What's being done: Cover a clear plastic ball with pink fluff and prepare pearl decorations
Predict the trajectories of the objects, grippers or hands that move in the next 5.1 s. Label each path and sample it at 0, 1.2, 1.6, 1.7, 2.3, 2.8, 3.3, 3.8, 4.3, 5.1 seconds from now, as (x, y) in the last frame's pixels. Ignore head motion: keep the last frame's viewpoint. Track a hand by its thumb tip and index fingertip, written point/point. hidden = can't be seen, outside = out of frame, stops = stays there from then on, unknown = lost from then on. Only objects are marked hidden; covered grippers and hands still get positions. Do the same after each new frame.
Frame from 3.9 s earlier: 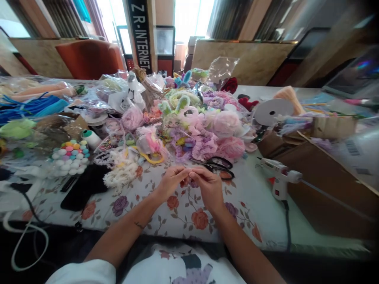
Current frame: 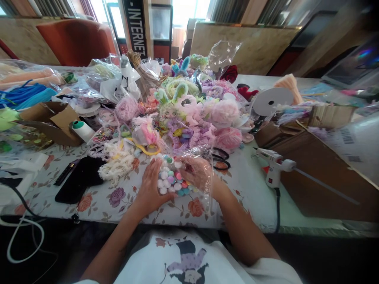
clear bag of colorful pom-poms: (173, 177) (45, 142) (66, 141) (65, 144) (65, 148) stops
pink and peach strip: hidden (188, 159) (188, 159) (188, 159) (188, 159) (188, 159) (188, 159) (188, 159) (183, 165) (163, 201)
small white pom-pom: hidden (213, 156) (212, 159) (212, 160) (188, 162) (171, 159) (176, 153) (176, 162) (174, 156) (174, 156)
small white pom-pom: hidden (220, 153) (218, 156) (217, 156) (194, 158) (191, 152) (188, 154) (182, 160) stops
left hand: (176, 193)/(161, 159) (48, 154)/(43, 147) (76, 150)/(52, 146) (75, 151)/(47, 149) (169, 162)/(169, 151) (172, 162)/(176, 157) (178, 156)/(178, 152) (176, 162)/(178, 159) (168, 152)/(171, 151) (151, 169)/(152, 159)
right hand: (179, 169)/(176, 161) (218, 152)/(219, 150) (217, 155)/(217, 152) (217, 155)/(217, 153) (192, 157)/(195, 156) (189, 153)/(190, 151) (189, 157)/(189, 154) (186, 163)/(183, 158) (189, 156)/(184, 157) (170, 182)/(165, 173)

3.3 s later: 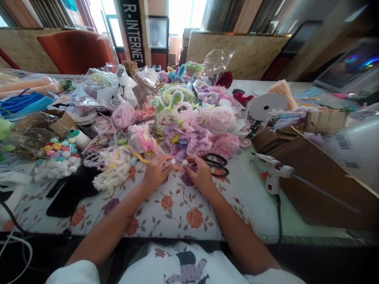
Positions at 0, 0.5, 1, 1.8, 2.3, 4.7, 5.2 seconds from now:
pink and peach strip: (179, 168) (179, 168) (177, 178) (153, 219) (178, 201) (174, 175) (173, 181)
small white pom-pom: (173, 161) (173, 170) (171, 164) stops
small white pom-pom: (185, 162) (179, 168) stops
left hand: (174, 164)/(175, 160) (173, 170)/(175, 166) (164, 160)/(167, 160) (145, 181)/(146, 169) (175, 186)/(177, 176) (157, 177)/(160, 181) (189, 266)/(205, 239)
right hand: (186, 165)/(186, 161) (183, 170)/(180, 165) (186, 164)/(182, 165) (166, 194)/(161, 184) (174, 189)/(175, 189) unknown

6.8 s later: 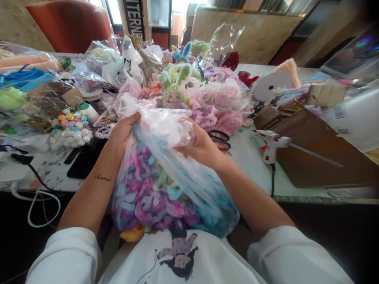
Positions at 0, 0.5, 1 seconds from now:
large plastic bag of fuzzy pipe cleaners: (169, 181) (194, 237) (188, 187)
right hand: (178, 142)/(177, 130) (276, 235)/(290, 251) (253, 129)/(241, 133)

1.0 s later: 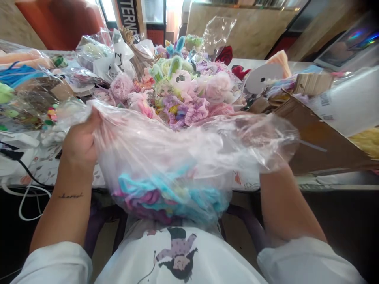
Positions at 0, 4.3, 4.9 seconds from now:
large plastic bag of fuzzy pipe cleaners: (175, 174) (189, 94) (172, 131)
right hand: (239, 115)/(228, 121) (259, 51)/(241, 65) (211, 107)/(213, 107)

